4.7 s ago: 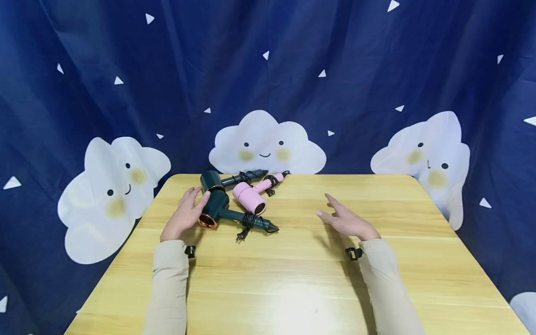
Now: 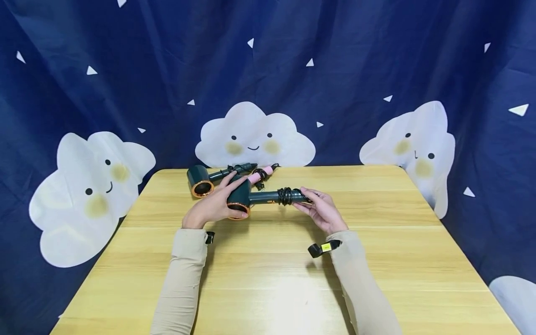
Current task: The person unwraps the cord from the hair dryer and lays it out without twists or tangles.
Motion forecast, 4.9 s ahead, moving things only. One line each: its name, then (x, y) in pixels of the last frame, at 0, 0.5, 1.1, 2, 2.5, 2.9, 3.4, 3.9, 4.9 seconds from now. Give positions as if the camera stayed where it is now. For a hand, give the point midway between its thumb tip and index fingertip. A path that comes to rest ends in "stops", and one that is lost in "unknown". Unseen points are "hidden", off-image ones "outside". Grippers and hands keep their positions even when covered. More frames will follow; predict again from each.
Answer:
left hand: (246, 195) (245, 198) (245, 200) (243, 201) (244, 202) (244, 202) stops
right hand: (298, 190) (298, 194) (297, 197) (301, 197) (294, 212) (292, 206) (295, 199) (301, 196) (306, 186)

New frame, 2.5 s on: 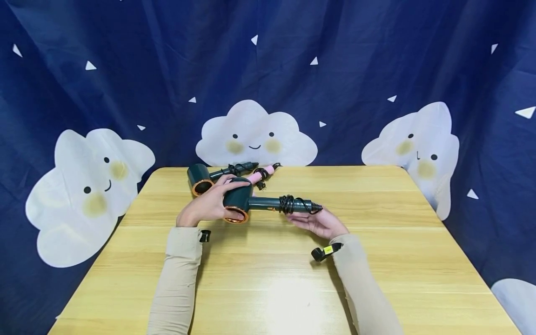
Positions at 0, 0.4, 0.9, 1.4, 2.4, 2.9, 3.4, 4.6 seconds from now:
left hand: (245, 202) (246, 202) (247, 203) (251, 207) (249, 205) (246, 201) (242, 196) (239, 193)
right hand: (296, 213) (295, 207) (298, 200) (304, 197) (309, 186) (306, 181) (304, 190) (300, 225)

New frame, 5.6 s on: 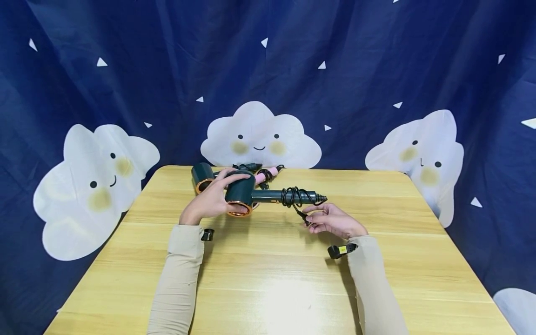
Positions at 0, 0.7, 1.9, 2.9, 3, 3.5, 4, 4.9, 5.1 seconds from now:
right hand: (305, 216) (309, 212) (320, 186) (311, 194) (310, 196) (301, 196) (295, 202) (292, 222) (292, 224)

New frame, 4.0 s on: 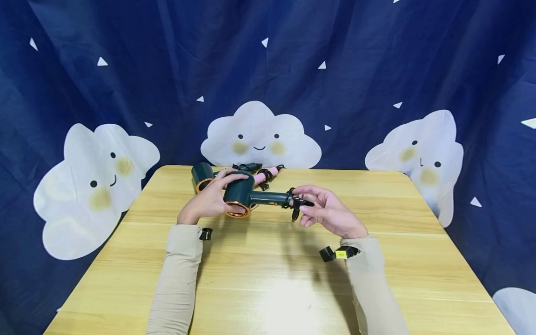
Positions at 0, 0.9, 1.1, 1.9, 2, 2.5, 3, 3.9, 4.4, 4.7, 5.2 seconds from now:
right hand: (295, 202) (292, 221) (292, 224) (300, 220) (302, 218) (313, 209) (317, 194) (320, 187) (319, 184) (314, 186) (306, 188)

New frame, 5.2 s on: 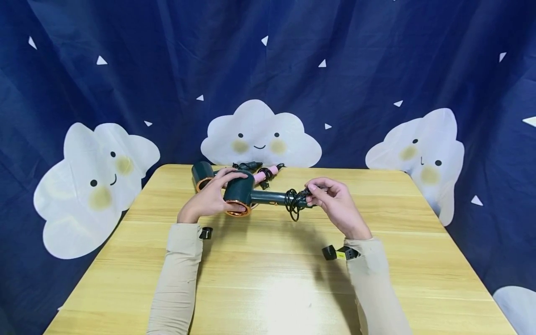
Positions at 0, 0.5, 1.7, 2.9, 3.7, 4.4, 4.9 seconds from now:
right hand: (306, 187) (295, 197) (283, 221) (295, 219) (314, 193) (311, 186) (309, 189)

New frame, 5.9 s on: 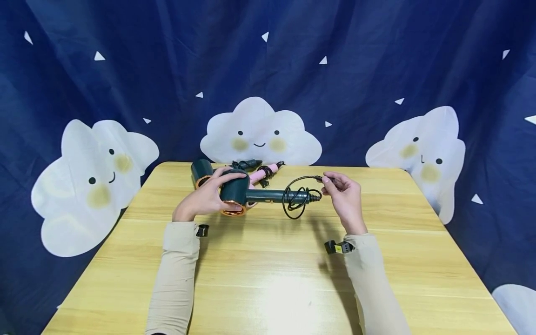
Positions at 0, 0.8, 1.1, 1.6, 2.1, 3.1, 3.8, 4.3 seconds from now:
right hand: (322, 176) (305, 183) (303, 187) (300, 200) (303, 220) (308, 213) (320, 195) (325, 185)

